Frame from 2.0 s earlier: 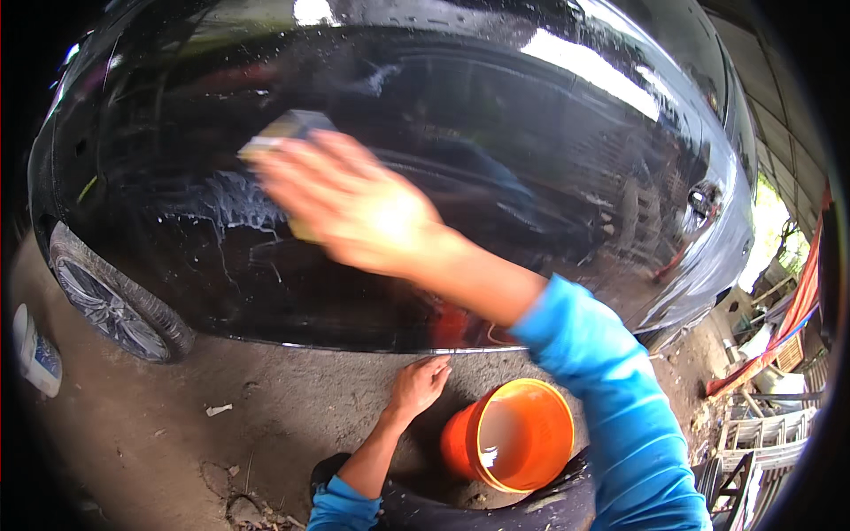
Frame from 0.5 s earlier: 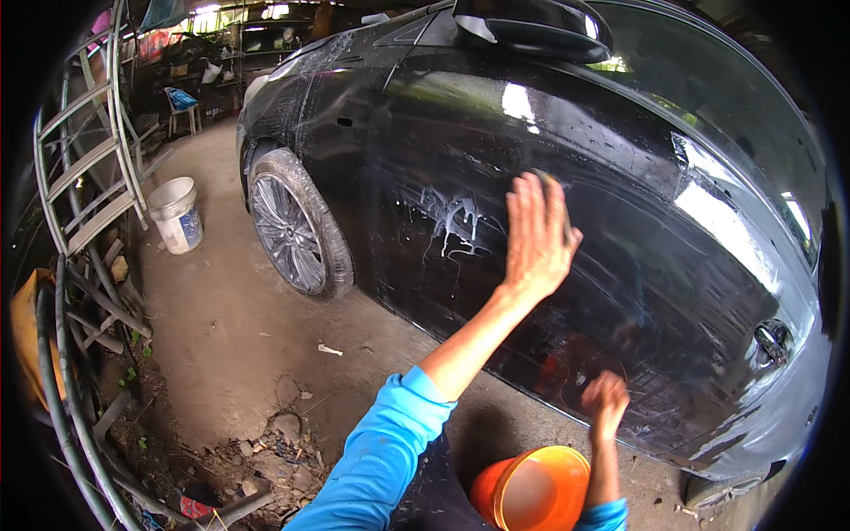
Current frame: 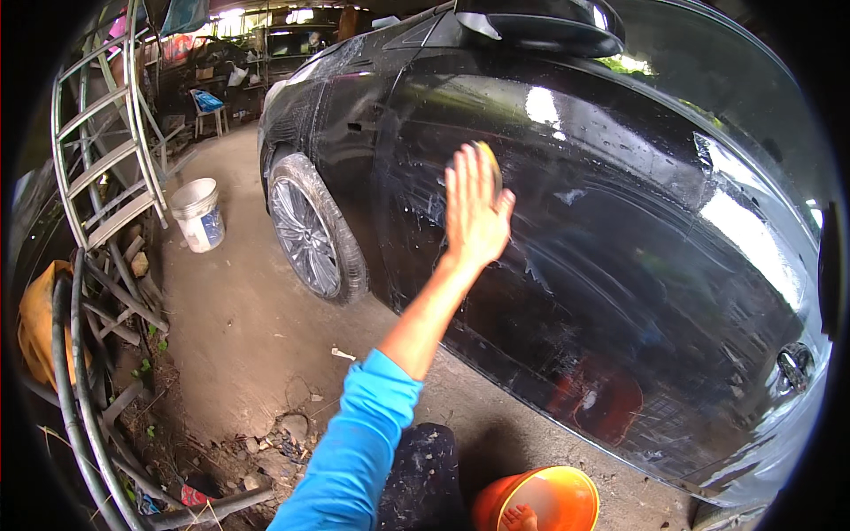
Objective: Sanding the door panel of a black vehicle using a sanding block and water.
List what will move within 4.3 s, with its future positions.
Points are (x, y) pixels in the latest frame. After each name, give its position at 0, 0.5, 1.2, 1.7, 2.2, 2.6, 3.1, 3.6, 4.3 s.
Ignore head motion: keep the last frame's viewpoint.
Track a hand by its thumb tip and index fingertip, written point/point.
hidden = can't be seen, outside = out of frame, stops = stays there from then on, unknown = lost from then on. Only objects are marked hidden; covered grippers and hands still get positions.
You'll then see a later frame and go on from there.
yellow sanding block with grey sandpaper: (483, 170) (412, 121) (472, 157) (439, 163) (405, 127) (385, 97) (399, 95) (468, 110) (400, 100)
left hand: (514, 170)/(476, 132) (447, 133)/(410, 112) (510, 163)/(464, 148) (469, 159)/(426, 157) (436, 119)/(390, 128) (430, 99)/(387, 95) (457, 103)/(408, 90) (489, 112)/(438, 94) (430, 105)/(390, 95)
right hand: (522, 525)/(513, 516) (532, 486)/(533, 487) (452, 123)/(447, 91) (547, 197)/(515, 180) (651, 177)/(616, 153) (653, 172)/(618, 154) stops

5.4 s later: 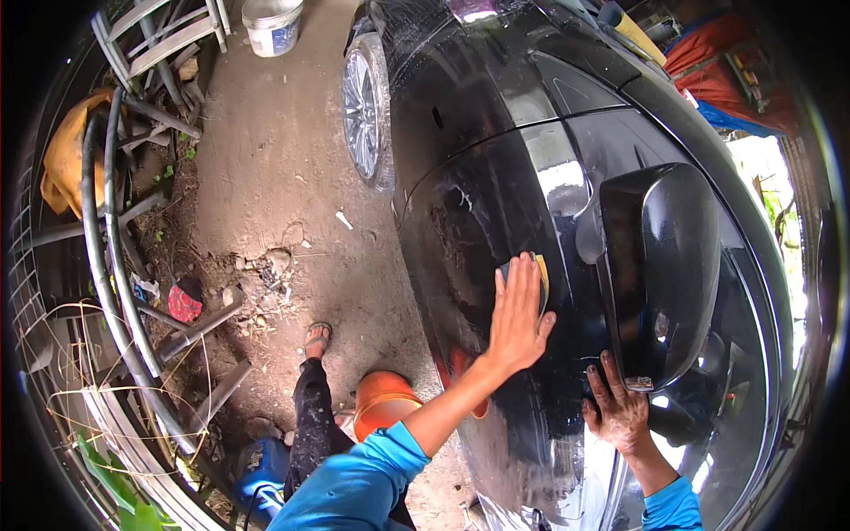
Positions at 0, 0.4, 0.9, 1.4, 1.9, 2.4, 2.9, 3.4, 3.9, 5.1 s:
yellow sanding block with grey sandpaper: (529, 281) (535, 292) (543, 251) (523, 166) (557, 272) (515, 153) (543, 188) (535, 160) (560, 186) (528, 138)
left hand: (549, 308)/(534, 254) (548, 301)/(526, 255) (557, 278)/(554, 224) (543, 208)/(553, 164) (551, 285)/(576, 253) (531, 193)/(547, 153) (549, 210)/(557, 162) (541, 198)/(563, 152) (560, 214)/(569, 163) (538, 175)/(543, 122)
right hand: (591, 404)/(593, 369) (587, 396)/(589, 363) (588, 395)/(590, 361) (592, 398)/(593, 364) (593, 398)/(594, 364) (588, 398)/(590, 365) (589, 399)/(590, 365) (587, 399)/(588, 365) (587, 398)/(589, 365) (574, 394)/(576, 364)

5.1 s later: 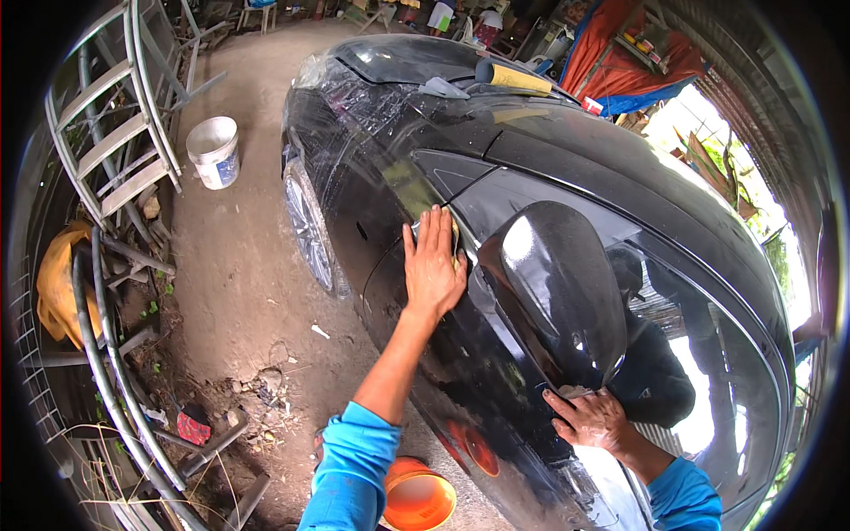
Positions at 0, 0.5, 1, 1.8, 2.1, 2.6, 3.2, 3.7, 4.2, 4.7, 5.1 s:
yellow sanding block with grey sandpaper: (441, 234) (475, 290) (441, 235) (464, 262) (442, 233) (511, 345) (486, 321) (531, 378) (497, 335) (505, 352) (531, 370)
left hand: (459, 260)/(448, 216) (499, 302)/(479, 257) (473, 253)/(435, 217) (507, 279)/(466, 247) (476, 253)/(441, 221) (524, 355)/(518, 317) (509, 338)/(504, 312) (536, 397)/(541, 368) (511, 372)/(526, 337) (526, 378)/(533, 346) (541, 397)/(541, 357)
right hand: (557, 423)/(547, 398) (558, 420)/(549, 394) (553, 422)/(544, 394) (567, 418)/(556, 390) (566, 417)/(558, 389) (560, 420)/(553, 393) (556, 418)/(548, 390) (558, 418)/(553, 391) (563, 411)/(562, 391) (566, 407)/(567, 393) (568, 405)/(569, 391)

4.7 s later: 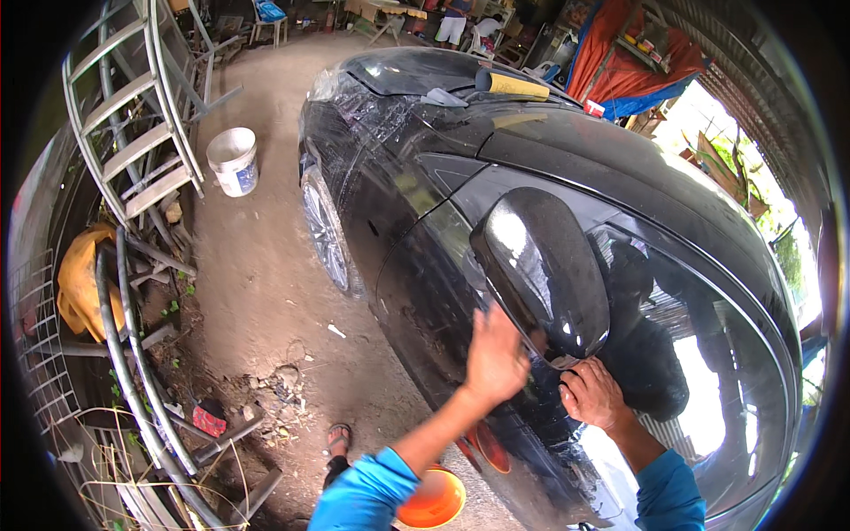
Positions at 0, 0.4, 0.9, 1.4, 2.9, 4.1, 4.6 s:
yellow sanding block with grey sandpaper: (505, 335) (531, 353) (562, 398) (481, 482) (545, 384) (579, 409) (578, 416)
left hand: (526, 360)/(532, 328) (542, 380)/(540, 340) (566, 434)/(571, 400) (469, 471)/(479, 468) outside/(352, 521) outside/(353, 527) outside/(356, 526)
right hand: (567, 390)/(567, 376) (569, 388)/(569, 373) (566, 399)/(571, 368) (498, 479)/(485, 458) (548, 422)/(558, 379) (564, 433)/(577, 394) (568, 436)/(579, 402)

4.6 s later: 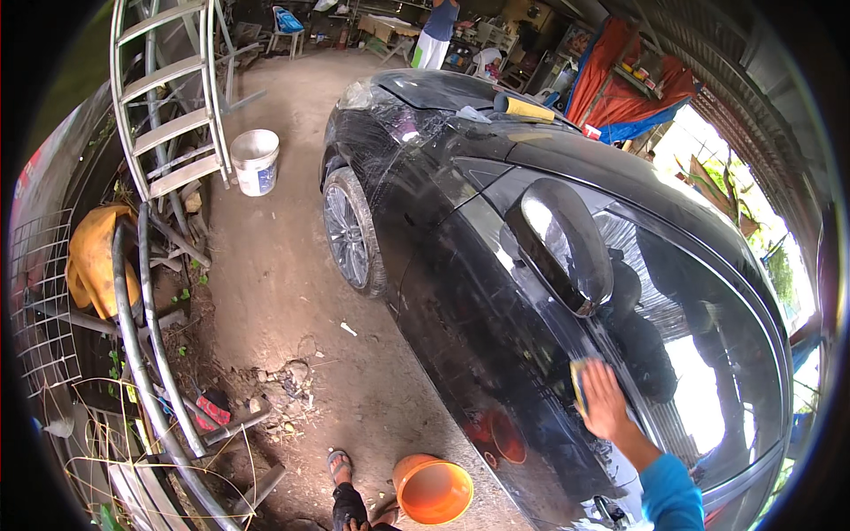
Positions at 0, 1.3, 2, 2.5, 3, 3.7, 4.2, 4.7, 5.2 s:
yellow sanding block with grey sandpaper: (586, 382) (555, 342) (586, 406) (569, 391) (568, 369) (519, 280) (527, 277) (511, 264) (496, 260)
right hand: (578, 403)/(586, 369) (542, 365)/(564, 331) (568, 418)/(591, 388) (560, 409)/(570, 373) (561, 389)/(565, 351) (516, 293)/(527, 264) (520, 290)/(528, 258) (513, 288)/(517, 256) (504, 288)/(501, 256)

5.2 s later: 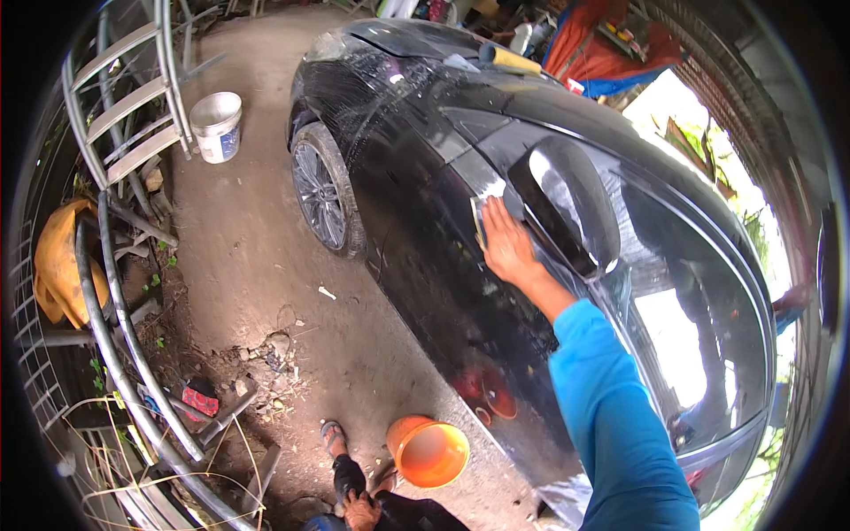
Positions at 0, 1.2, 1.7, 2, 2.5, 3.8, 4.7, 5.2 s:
yellow sanding block with grey sandpaper: (486, 220) (504, 284) (538, 298) (522, 250) (537, 276) (534, 432) (468, 203) (459, 178)
left hand: (378, 505)/(364, 492) (365, 508)/(351, 497) (371, 500)/(357, 488) (387, 497)/(370, 495) (377, 499)/(363, 490) (503, 441)/(497, 409) (498, 237)/(485, 204) (494, 205)/(472, 174)
right hand: (494, 250)/(491, 216) (498, 303)/(507, 270) (526, 313)/(537, 283) (516, 273)/(526, 242) (535, 307)/(539, 268) (546, 428)/(544, 422) (620, 255)/(611, 238) (622, 256)/(602, 231)

